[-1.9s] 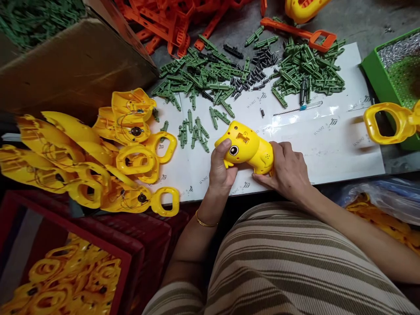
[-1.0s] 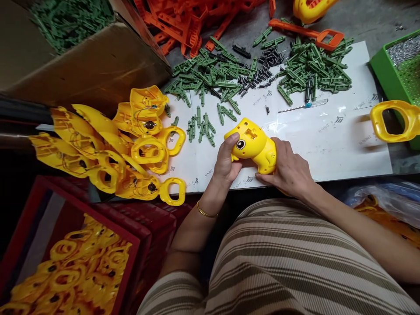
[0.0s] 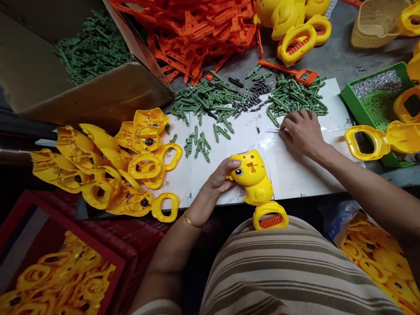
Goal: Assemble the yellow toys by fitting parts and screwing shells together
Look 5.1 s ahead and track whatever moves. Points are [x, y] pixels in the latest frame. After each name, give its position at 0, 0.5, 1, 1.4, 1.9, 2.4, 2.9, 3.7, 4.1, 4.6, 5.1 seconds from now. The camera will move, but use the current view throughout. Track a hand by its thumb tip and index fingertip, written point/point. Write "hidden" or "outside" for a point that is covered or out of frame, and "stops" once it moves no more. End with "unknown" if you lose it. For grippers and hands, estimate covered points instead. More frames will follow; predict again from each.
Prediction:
assembled yellow duck toy: [258, 186] [258, 184] [257, 184] [259, 186] [261, 188] [265, 192] [267, 186] [266, 172] [243, 154] [248, 131] [229, 145]
small blue-handled screwdriver: [283, 130] [279, 152] [281, 155] [286, 142] [296, 135] stops
left hand: [242, 162]/[249, 159] [244, 160]/[252, 158] [246, 161]/[254, 157] [243, 155]/[253, 157] [250, 168]/[257, 156] [268, 196]/[260, 163] [271, 187]/[262, 174] [280, 184]/[271, 181] [240, 158]/[249, 156] [270, 170]/[260, 177] [231, 166]/[248, 156]
right hand: [283, 129]/[281, 129] [278, 151]/[277, 157] [284, 153]/[279, 162] [285, 142]/[282, 141] [256, 176]/[252, 161] [270, 196]/[260, 172] [275, 162]/[262, 164] [280, 139]/[256, 150] [266, 169]/[265, 180] [285, 147]/[275, 166] [256, 170]/[263, 170]

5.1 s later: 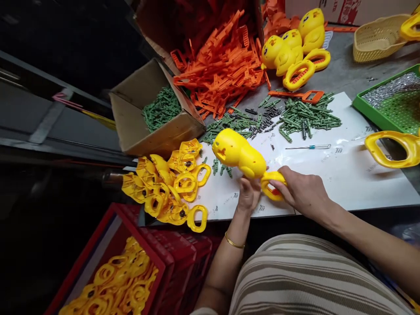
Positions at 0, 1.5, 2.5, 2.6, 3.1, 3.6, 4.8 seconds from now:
assembled yellow duck toy: [247, 160] [280, 181] [285, 202] [290, 202] [270, 162] [267, 131] [340, 17]
left hand: [247, 177]/[264, 168] [298, 189]/[289, 182] [282, 210]/[274, 176] [289, 203]/[279, 175] [232, 152]/[247, 153] [266, 163]/[274, 169] unknown
right hand: [270, 180]/[280, 181] [293, 194]/[283, 171] [300, 196]/[276, 170] [300, 167]/[274, 166] [283, 175]/[287, 187] [275, 147]/[276, 155] [330, 23]/[338, 19]

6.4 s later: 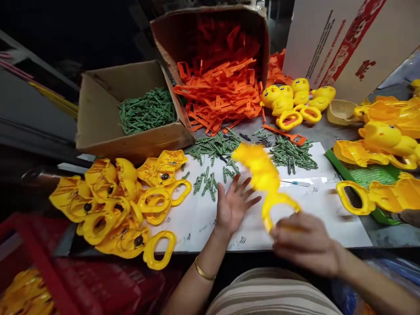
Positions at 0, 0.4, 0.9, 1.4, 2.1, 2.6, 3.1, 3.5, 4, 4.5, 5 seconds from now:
plain yellow toy half shell: [265, 178] [261, 226] [264, 226] [259, 224] [260, 221] [263, 222] [265, 220] [267, 218] [263, 216] stops
green plastic pin: hidden hidden [235, 171] [252, 182] [267, 190] [260, 187] [262, 188] stops
green plastic pin: hidden hidden hidden hidden hidden hidden hidden [280, 164] [252, 198] [256, 208] [244, 191]
left hand: [222, 180]/[244, 175] [254, 198]/[252, 194] [258, 203]/[247, 189] [237, 191]/[237, 181] [258, 205]/[253, 189] [259, 203]/[255, 183] [261, 200]/[259, 185] [262, 198]/[261, 186] [257, 191]/[259, 190] [270, 208]/[262, 208] [245, 191]/[247, 191]
right hand: [277, 240]/[263, 244] [288, 211]/[278, 206] [236, 170]/[236, 165] [254, 183]/[252, 177] [273, 190]/[272, 188] [263, 189]/[261, 187] [263, 191]/[260, 192] [276, 171]/[277, 168] [266, 204]/[264, 204] [272, 223]/[270, 208] [272, 195]/[274, 176]

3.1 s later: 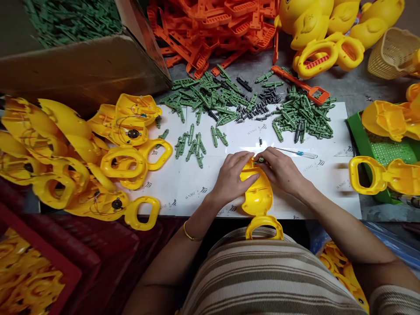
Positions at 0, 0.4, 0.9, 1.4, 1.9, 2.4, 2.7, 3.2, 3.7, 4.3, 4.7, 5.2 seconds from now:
green plastic pin: hidden [287, 130] [248, 171] [248, 187] [236, 162] [244, 160] [246, 160] [248, 161] [246, 162] stops
orange trigger lever: hidden hidden hidden hidden hidden hidden hidden hidden hidden hidden [185, 43] [214, 79]
left hand: [255, 172]/[255, 154] [256, 170]/[257, 156] [253, 164]/[255, 162] [269, 189]/[258, 185] [238, 162]/[240, 162] [246, 161]/[247, 158] [245, 162]/[245, 159] [244, 163]/[246, 160] [244, 164]/[247, 161] [246, 174]/[248, 158] [204, 63]/[196, 53] [229, 129]/[228, 121]
right hand: [258, 162]/[255, 162] [279, 138]/[280, 135] [262, 180]/[261, 180] [267, 201]/[267, 185] [271, 169]/[277, 145] [259, 172]/[260, 150] [260, 171]/[258, 152] [260, 171]/[256, 153] [257, 164]/[254, 158] [258, 169]/[259, 161] [276, 165]/[278, 149] [294, 164]/[292, 152]

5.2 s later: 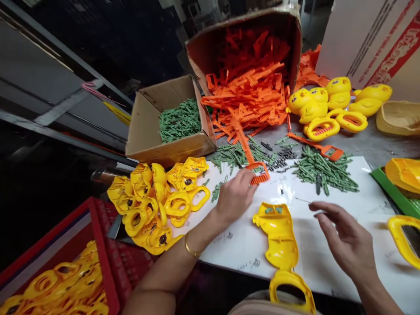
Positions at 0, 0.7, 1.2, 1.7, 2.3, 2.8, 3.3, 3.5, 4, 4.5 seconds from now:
plain yellow toy half shell: [282, 245] [283, 241] [286, 242] [287, 243] [288, 243] [286, 242] [288, 242] [288, 241] [281, 248] [274, 250]
green plastic pin: [279, 210] [279, 210] [278, 208] [279, 207] [279, 206] [287, 208] [286, 208] [287, 208] [288, 215] [270, 221]
green plastic pin: [269, 211] [269, 211] [269, 209] [269, 210] [269, 211] [275, 209] [275, 210] [276, 210] [275, 215] [258, 224]
orange trigger lever: [247, 149] [344, 267] [305, 261] [298, 249] [298, 250] [293, 248] [291, 247] [290, 245] [284, 257] [275, 262]
left hand: [256, 179]/[255, 173] [265, 216]/[260, 194] [272, 213]/[272, 200] [271, 213]/[272, 201] [273, 214]/[273, 201] [287, 216]/[277, 199] [282, 214]/[277, 200] [281, 213]/[277, 199] [284, 220]/[277, 206] [269, 226]/[264, 211]
right hand: [315, 214]/[311, 202] [334, 265]/[339, 236] [295, 255]/[279, 230] [288, 236]/[277, 215] [287, 233]/[278, 214] [286, 244]/[286, 220] [286, 250]/[292, 255] [287, 259]/[286, 254] [297, 242]/[288, 235] [288, 187]/[287, 187]

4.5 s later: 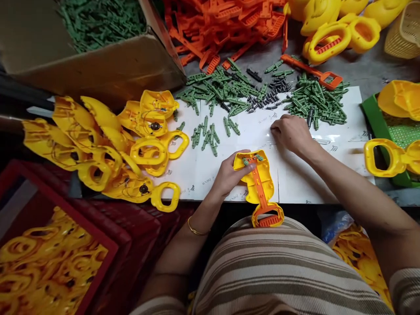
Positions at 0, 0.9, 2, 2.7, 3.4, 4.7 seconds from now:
plain yellow toy half shell: [259, 186] [271, 185] [271, 186] [271, 192] [222, 209] [156, 248]
green plastic pin: [259, 158] [263, 156] [262, 161] [262, 165] [189, 169] [121, 223]
green plastic pin: [246, 162] [252, 163] [255, 171] [257, 176] [183, 177] [111, 237]
orange trigger lever: [261, 192] [277, 192] [280, 188] [279, 197] [230, 212] [164, 251]
small black spring piece: [272, 130] [272, 172] [258, 167] [256, 171] hidden hidden
left hand: [256, 165]/[250, 153] [260, 164]/[254, 155] [261, 171]/[252, 161] [263, 178]/[253, 164] [170, 187]/[216, 166] [104, 239]/[143, 205]
right hand: [275, 129]/[273, 130] [270, 175]/[272, 170] [263, 172]/[261, 170] [261, 174]/[255, 173] [220, 200]/[219, 201] unknown

